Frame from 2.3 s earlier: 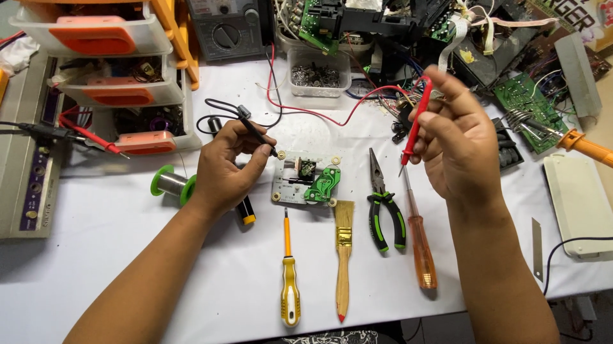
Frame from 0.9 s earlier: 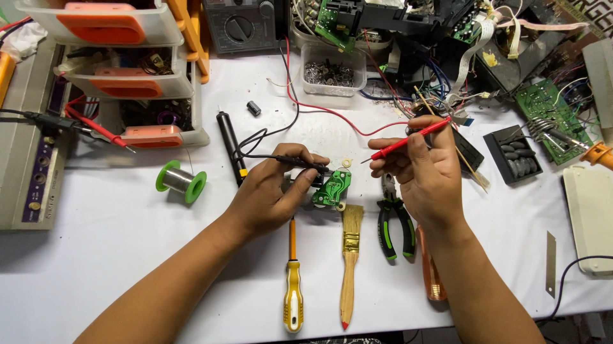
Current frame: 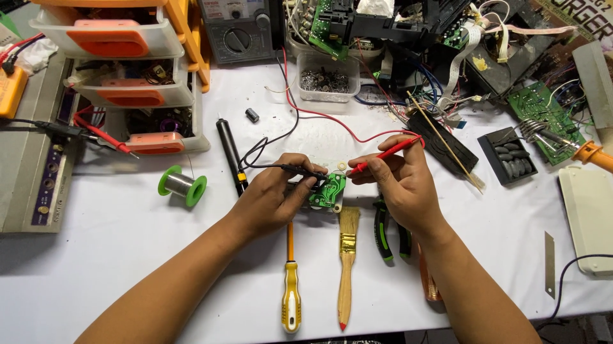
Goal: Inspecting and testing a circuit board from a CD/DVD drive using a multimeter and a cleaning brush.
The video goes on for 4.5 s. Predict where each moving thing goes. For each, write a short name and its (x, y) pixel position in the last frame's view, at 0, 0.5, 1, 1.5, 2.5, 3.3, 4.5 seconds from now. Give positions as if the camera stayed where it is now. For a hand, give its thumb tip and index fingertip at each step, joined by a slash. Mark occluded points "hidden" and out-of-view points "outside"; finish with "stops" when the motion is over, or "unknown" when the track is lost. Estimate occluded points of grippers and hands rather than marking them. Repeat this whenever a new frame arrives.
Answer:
red multimeter probe: (384, 155) (383, 156) (384, 158) (375, 166) (384, 157) (382, 157) (369, 168)
left hand: (316, 181)/(313, 173) (316, 179)/(313, 171) (315, 176)/(312, 169) (315, 178)/(310, 170) (314, 175)/(310, 167) (317, 177)/(312, 169) (308, 192)/(307, 181)
right hand: (373, 160)/(382, 148) (373, 160)/(382, 147) (377, 163)/(385, 150) (365, 172)/(373, 158) (373, 162)/(378, 148) (372, 162)/(378, 148) (353, 179)/(361, 164)

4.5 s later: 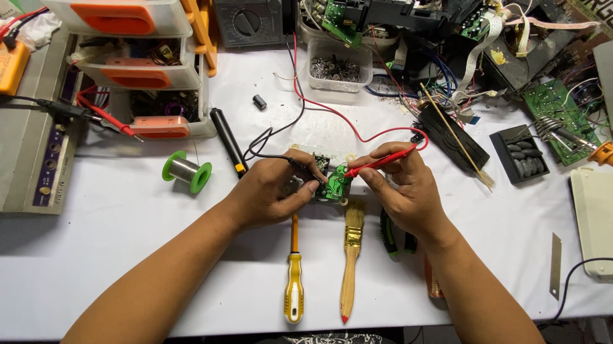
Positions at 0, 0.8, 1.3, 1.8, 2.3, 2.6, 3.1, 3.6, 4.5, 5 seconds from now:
red multimeter probe: (380, 161) (380, 160) (382, 158) (387, 151) (376, 151) (371, 114) (383, 95) (429, 89) (387, 114) (385, 117)
black multimeter probe: (305, 167) (301, 169) (305, 169) (283, 137) (299, 145) (295, 109) (286, 98) (275, 90) (290, 123) (292, 124)
CD drive mechanism with green circuit board: (321, 180) (321, 180) (321, 180) (321, 180) (319, 172) (319, 139) (316, 131) stops
left hand: (317, 183)/(316, 173) (317, 187)/(317, 176) (316, 185)/(317, 175) (296, 186)/(286, 153) (302, 194)/(300, 150) (304, 165)/(296, 122) (299, 147)/(289, 107) (268, 89)/(285, 85) (299, 127)/(301, 122) (300, 126)/(302, 121)
right hand: (363, 172)/(372, 157) (365, 172)/(372, 156) (370, 166)/(378, 150) (360, 162)/(362, 134) (351, 157)/(347, 145) (349, 123)/(344, 112) (364, 103)/(357, 93) (451, 69)/(424, 68) (374, 120)/(384, 109) (373, 122)/(381, 112)

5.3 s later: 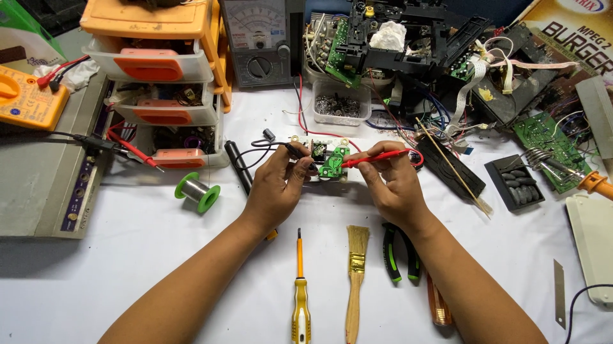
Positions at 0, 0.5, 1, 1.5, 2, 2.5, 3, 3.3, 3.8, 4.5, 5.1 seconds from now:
red multimeter probe: (375, 158) (368, 163) (369, 163) (378, 156) (369, 162) (369, 162) (390, 147) (388, 147) (386, 148) (377, 151) (376, 152)
right hand: (361, 164)/(370, 153) (355, 171)/(362, 161) (355, 170)/(362, 160) (366, 162)/(375, 152) (355, 170)/(363, 160) (356, 170)/(363, 160) (376, 152)/(385, 144) (375, 150)/(383, 141) (376, 149)/(384, 140) (364, 155)/(372, 147) (363, 155)/(372, 146)

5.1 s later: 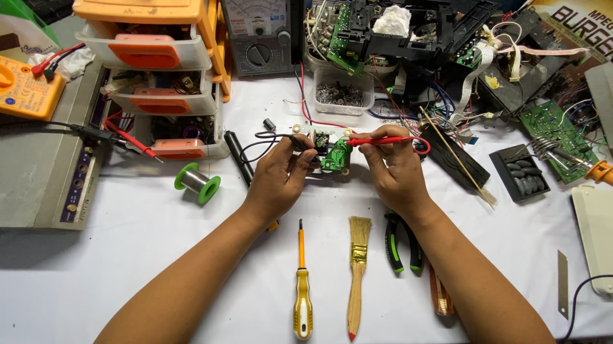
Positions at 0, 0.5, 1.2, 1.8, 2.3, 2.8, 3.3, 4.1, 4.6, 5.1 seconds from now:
red multimeter probe: (379, 141) (378, 145) (376, 146) (378, 151) stops
right hand: (366, 144)/(375, 136) (362, 149)/(371, 142) (361, 151)/(369, 143) (360, 158)/(369, 149) stops

